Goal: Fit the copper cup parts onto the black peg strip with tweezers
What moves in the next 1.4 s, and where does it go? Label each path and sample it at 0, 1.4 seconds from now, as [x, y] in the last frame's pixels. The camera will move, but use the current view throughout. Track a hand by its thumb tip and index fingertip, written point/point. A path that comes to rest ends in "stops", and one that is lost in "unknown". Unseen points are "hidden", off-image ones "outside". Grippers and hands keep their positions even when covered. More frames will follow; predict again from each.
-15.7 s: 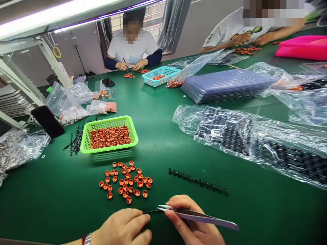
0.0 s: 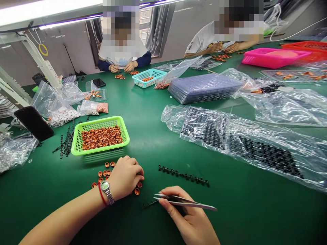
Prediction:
metal tweezers: [185, 202] [174, 208]
left hand: [142, 176]/[142, 177] [141, 227]/[149, 225]
right hand: [161, 197]/[160, 197] [150, 202]/[151, 210]

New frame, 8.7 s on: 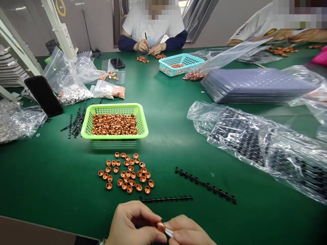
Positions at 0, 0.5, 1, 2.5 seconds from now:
metal tweezers: hidden hidden [214, 222] [185, 209]
black peg strip: [167, 199] [166, 201] [165, 202] [177, 203]
copper cup part: [160, 227] [156, 219] hidden hidden
left hand: outside/[159, 224] [154, 230]/[161, 221] [131, 145]/[137, 138] [153, 222]/[153, 222]

